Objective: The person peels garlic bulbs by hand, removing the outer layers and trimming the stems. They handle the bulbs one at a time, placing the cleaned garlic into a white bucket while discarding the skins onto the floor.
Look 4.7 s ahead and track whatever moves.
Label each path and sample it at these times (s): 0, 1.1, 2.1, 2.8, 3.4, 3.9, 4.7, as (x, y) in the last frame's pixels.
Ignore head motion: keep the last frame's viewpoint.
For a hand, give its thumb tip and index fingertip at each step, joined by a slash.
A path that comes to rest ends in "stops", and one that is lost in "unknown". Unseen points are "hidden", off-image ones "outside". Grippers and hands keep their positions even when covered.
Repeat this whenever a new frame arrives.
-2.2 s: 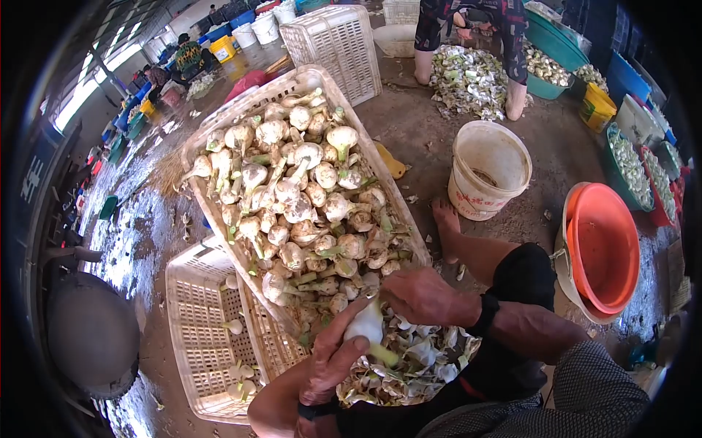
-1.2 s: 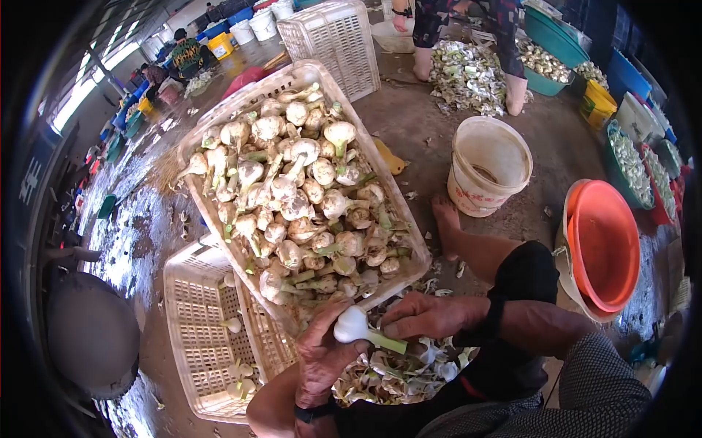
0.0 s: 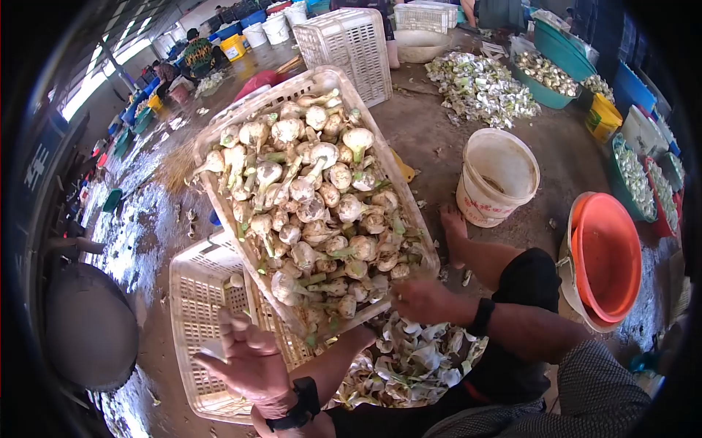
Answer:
garlic bulb with green stem: hidden (367, 314) (375, 317) (357, 332) (359, 327) (366, 325) (371, 341)
left hand: (194, 355)/(221, 314) (352, 325)/(355, 295) (381, 330)/(365, 311) (334, 333)/(349, 306) (334, 326)/(351, 302) (359, 333)/(368, 309) (365, 357)/(372, 309)
right hand: (401, 309)/(401, 303) (390, 296)/(382, 299) (395, 315)/(401, 311) (412, 346)/(416, 340) (402, 327)/(399, 333) (403, 329)/(400, 343) (405, 315)/(413, 307)

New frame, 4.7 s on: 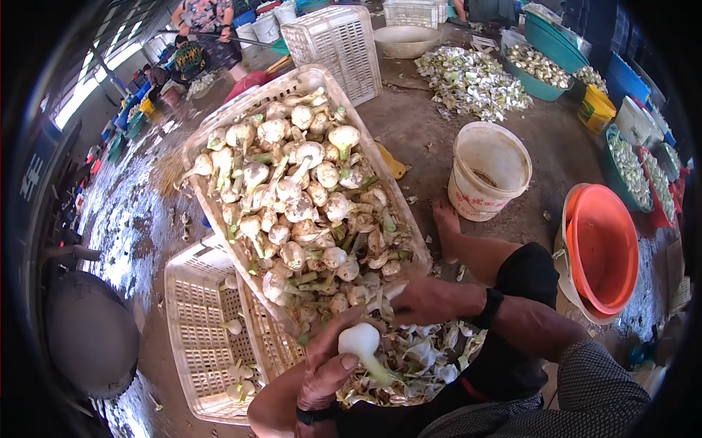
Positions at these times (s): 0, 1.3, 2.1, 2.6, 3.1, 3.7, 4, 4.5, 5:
garlic bulb with green stem: (359, 341) (366, 325) (192, 339) hidden hidden hidden hidden hidden hidden
large garlic bulb with green stem: hidden hidden hidden (383, 243) (339, 301) (347, 315) (358, 313) (364, 316) (328, 336)
left hand: (353, 356)/(359, 307) (379, 338)/(364, 304) (184, 361)/(200, 318) (281, 337)/(300, 306) (321, 325)/(332, 296) (335, 327)/(329, 300) (360, 328)/(344, 305) (365, 329)/(350, 309) (305, 345)/(310, 305)
right hand: (395, 313)/(403, 305) (393, 339)/(392, 346) (391, 268)/(395, 257) (386, 233)/(390, 224) (392, 287)/(374, 281) (386, 292)/(380, 283) (383, 310)/(382, 303) (388, 311)/(388, 306) (409, 346)/(415, 338)

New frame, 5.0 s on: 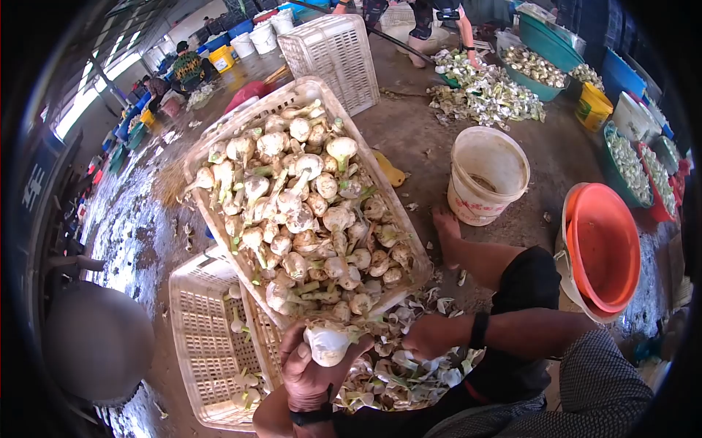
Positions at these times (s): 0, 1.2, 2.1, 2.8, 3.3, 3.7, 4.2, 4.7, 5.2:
large garlic bulb with green stem: (329, 343) (351, 343) (332, 345) (364, 340) (365, 340) (365, 338) (361, 337) (361, 337) (370, 342)
left hand: (307, 352)/(312, 314) (331, 348)/(340, 315) (309, 348)/(320, 316) (345, 337)/(356, 316) (347, 334)/(356, 317) (347, 332)/(356, 316) (339, 328)/(354, 314) (344, 329)/(355, 313) (353, 336)/(360, 317)
right hand: (411, 352)/(416, 343) (418, 341)/(419, 336) (411, 341)/(417, 335) (392, 346)/(387, 334) (395, 346)/(394, 338) (396, 343)/(397, 335) (391, 340)/(385, 333) (393, 336)/(393, 331) (392, 332)/(395, 327)

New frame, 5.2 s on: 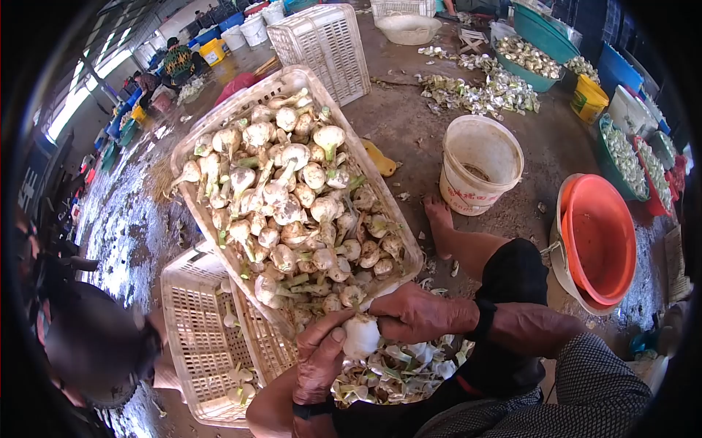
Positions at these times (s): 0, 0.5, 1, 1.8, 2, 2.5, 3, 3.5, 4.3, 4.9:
large garlic bulb with green stem: (360, 336) (355, 324) (352, 320) (356, 327) (354, 325) (361, 332) (211, 339) (223, 346) (242, 356) (242, 356)
left hand: (341, 331)/(348, 311) (367, 339)/(348, 305) (360, 339)/(338, 304) (365, 344)/(350, 310) (357, 342)/(342, 305) (370, 348)/(353, 313) (193, 367)/(207, 321) (218, 351)/(249, 318) (305, 331)/(315, 310) (328, 328)/(332, 312)
right hand: (382, 326)/(385, 321) (384, 323)/(385, 316) (376, 327)/(383, 319) (374, 314)/(381, 310) (376, 328)/(380, 329) (383, 316)/(382, 308) (397, 350)/(398, 343) (342, 264)/(342, 248) (318, 229)/(324, 245) (318, 222)/(321, 230)

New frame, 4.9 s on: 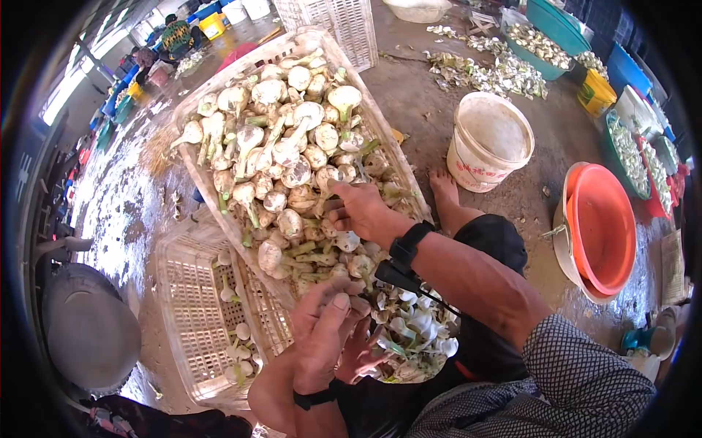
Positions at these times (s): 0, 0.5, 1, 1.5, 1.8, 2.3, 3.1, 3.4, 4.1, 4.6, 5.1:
garlic bulb with green stem: (328, 180) (328, 183) (320, 236) (338, 260) (348, 262) (349, 262) (348, 287) (325, 298) (349, 296) (353, 297) (368, 299)
left hand: (344, 298)/(347, 281) (367, 266)/(365, 243) (308, 269)/(306, 249) (344, 271)/(322, 253) (359, 275)/(334, 256) (366, 277)/(339, 257) (344, 296)/(335, 266) (297, 306)/(310, 270) (322, 300)/(341, 273) (322, 293)/(348, 273) (361, 304)/(364, 277)
right hand: (330, 185)/(332, 195) (326, 172)/(336, 183) (334, 253)/(326, 205) (366, 260)/(364, 247) (374, 263)/(378, 257) (382, 259)/(383, 254) (396, 273)/(399, 267) (402, 299)/(401, 294) (402, 296)/(395, 290) (402, 300)/(397, 298) (399, 285)/(398, 281)

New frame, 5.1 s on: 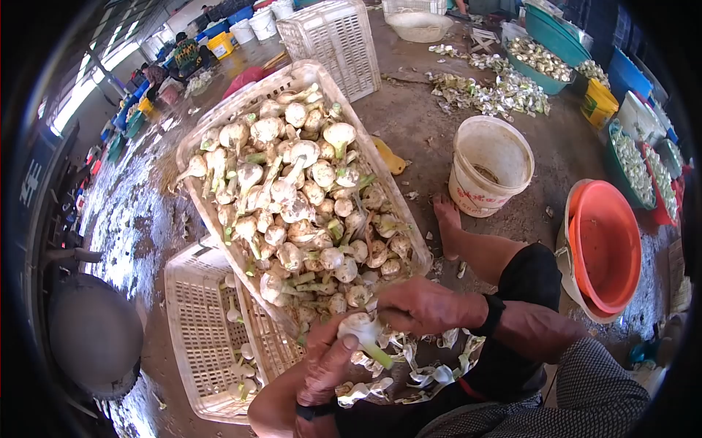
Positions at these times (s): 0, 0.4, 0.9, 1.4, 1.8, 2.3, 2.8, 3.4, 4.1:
garlic bulb with green stem: (359, 331) (352, 338) (353, 334) (356, 325) (364, 331) (354, 332) (227, 328) hidden hidden
left hand: (348, 337)/(356, 310) (353, 361)/(355, 310) (366, 360)/(347, 313) (367, 350)/(346, 308) (377, 352)/(367, 306) (368, 350)/(355, 308) (222, 360)/(231, 309) (224, 340)/(251, 316) (245, 335)/(266, 316)
right hand: (387, 320)/(386, 316) (392, 332)/(395, 324) (386, 332)/(392, 347) (381, 330)/(380, 345) (382, 336)/(382, 340) (397, 283)/(393, 295) (401, 332)/(406, 325) (337, 263)/(339, 258) (300, 256)/(296, 246)

